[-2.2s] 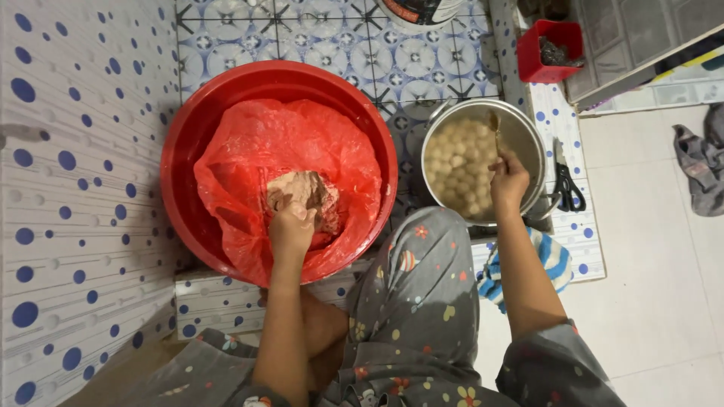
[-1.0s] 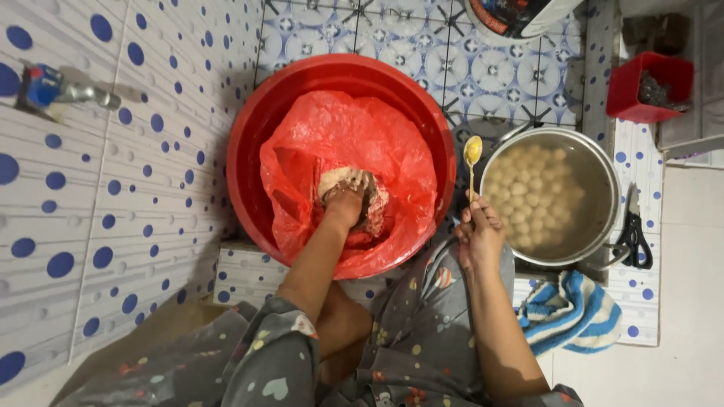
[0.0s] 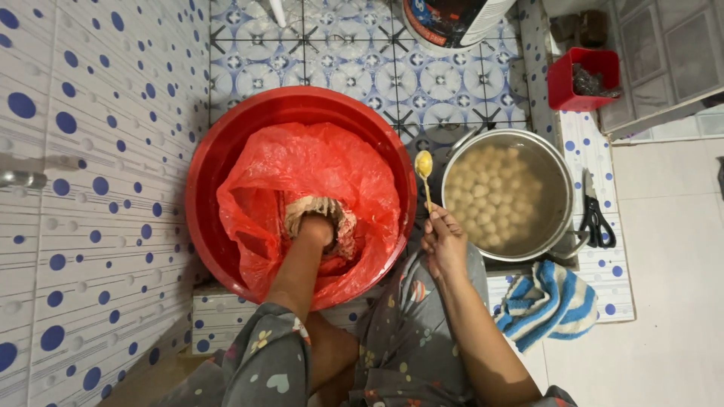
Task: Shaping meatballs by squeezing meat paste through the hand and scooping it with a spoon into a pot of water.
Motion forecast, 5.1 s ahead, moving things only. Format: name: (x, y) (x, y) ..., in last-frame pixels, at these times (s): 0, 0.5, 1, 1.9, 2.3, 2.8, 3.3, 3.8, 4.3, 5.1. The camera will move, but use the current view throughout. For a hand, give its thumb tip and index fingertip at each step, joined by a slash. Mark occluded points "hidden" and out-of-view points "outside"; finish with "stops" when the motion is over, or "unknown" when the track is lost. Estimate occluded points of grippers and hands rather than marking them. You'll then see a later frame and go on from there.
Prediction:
gold metal spoon: (427, 183) (425, 183) (421, 182) (421, 182) (421, 183) (415, 186) (415, 188) (415, 187) (413, 187) (372, 208)
handful of pale meat paste: (315, 216) (320, 225) (291, 228) (307, 243) (292, 242) (301, 245) (296, 249) (292, 250) (290, 244) (297, 224)
left hand: (325, 236)/(322, 230) (320, 255)/(319, 244) (297, 208)/(291, 215) (316, 222)/(299, 227) (297, 218)/(291, 211) (308, 223)/(305, 223) (321, 234)/(304, 246) (318, 240)/(305, 233) (315, 224)/(306, 219) (336, 221)/(317, 202)
right hand: (434, 213)/(430, 203) (433, 212)/(429, 203) (429, 210)/(426, 203) (430, 211)/(426, 203) (431, 212)/(427, 205) (426, 214)/(422, 206) (427, 216)/(422, 208) (427, 217)/(421, 208) (425, 217)/(420, 209) (401, 243)/(392, 231)

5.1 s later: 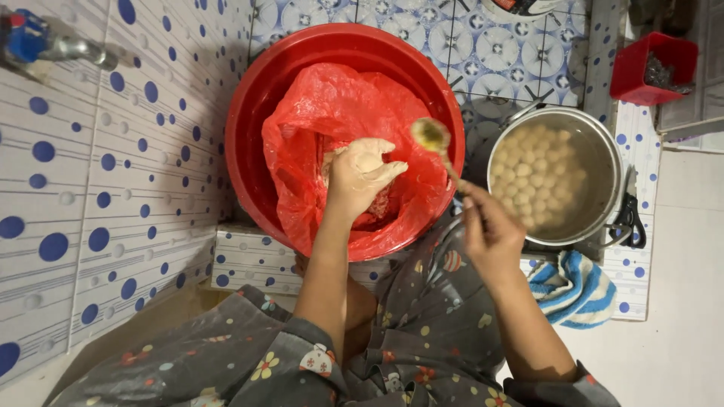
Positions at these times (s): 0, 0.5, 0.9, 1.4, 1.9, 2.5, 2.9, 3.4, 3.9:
gold metal spoon: (445, 158) (398, 160) (405, 184) (564, 181) (600, 178) (611, 177) (563, 163) (542, 162) (538, 159)
handful of pale meat paste: (362, 163) (358, 165) (355, 163) (349, 169) (349, 169) (349, 168) (363, 162) (350, 175) (351, 176)
pale round meatball: hidden (362, 157) (384, 169) (557, 160) hidden hidden hidden hidden hidden
left hand: (403, 167)/(386, 144) (398, 161)/(382, 162) (382, 166)/(378, 162) (362, 187)/(356, 172) (357, 192)/(354, 169) (357, 190)/(354, 185) (387, 179)/(371, 164) (341, 153)/(339, 149) (344, 158)/(342, 152)
right hand: (467, 199)/(462, 185) (434, 196)/(418, 181) (439, 208)/(428, 203) (574, 205)/(570, 203) (599, 203)/(596, 196) (608, 207)/(603, 197) (563, 199)/(560, 191) (533, 195)/(532, 189) (531, 193)/(533, 185)

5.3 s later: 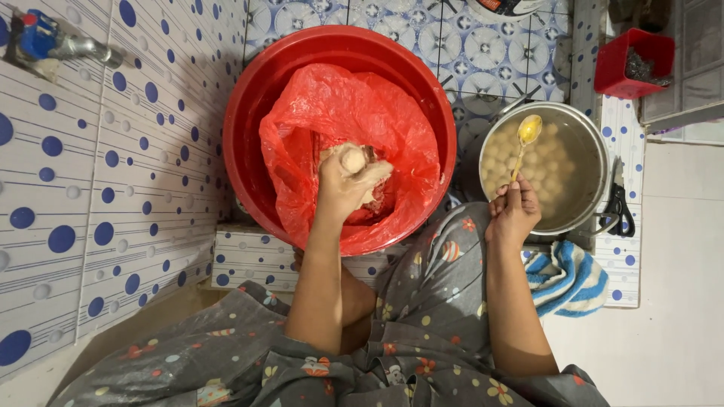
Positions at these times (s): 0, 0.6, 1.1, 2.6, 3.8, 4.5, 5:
gold metal spoon: (523, 148) (524, 148) (523, 149) (425, 156) (515, 158) (487, 149) (470, 146)
handful of pale meat paste: (358, 171) (356, 173) (354, 171) (355, 168) (338, 161) (358, 165) (347, 166)
pale round meatball: (353, 161) (346, 168) (350, 165) (353, 164) (505, 138) hidden hidden
left hand: (393, 165)/(372, 166) (394, 167)/(367, 167) (380, 173)/(368, 160) (392, 170)/(379, 151) (353, 175)/(346, 160) (396, 182)/(356, 157) (351, 151)/(341, 136)
right hand: (519, 182)/(519, 173) (518, 182)/(518, 173) (518, 182)/(518, 173) (453, 196)/(444, 181) (530, 181)/(523, 179) (496, 185)/(492, 177) (479, 179)/(475, 170)

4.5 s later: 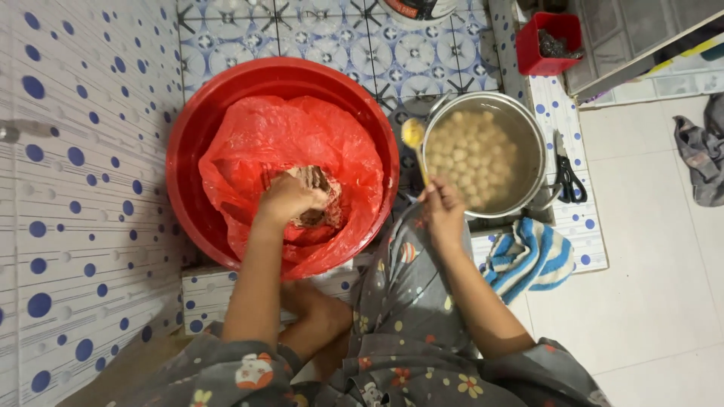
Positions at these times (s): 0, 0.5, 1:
gold metal spoon: (419, 153) (401, 153) (407, 151)
left hand: (339, 202)/(298, 184) (286, 181)/(274, 168) (295, 174)/(288, 176)
right hand: (434, 185)/(430, 178) (417, 183)/(413, 175) (421, 181)/(417, 173)

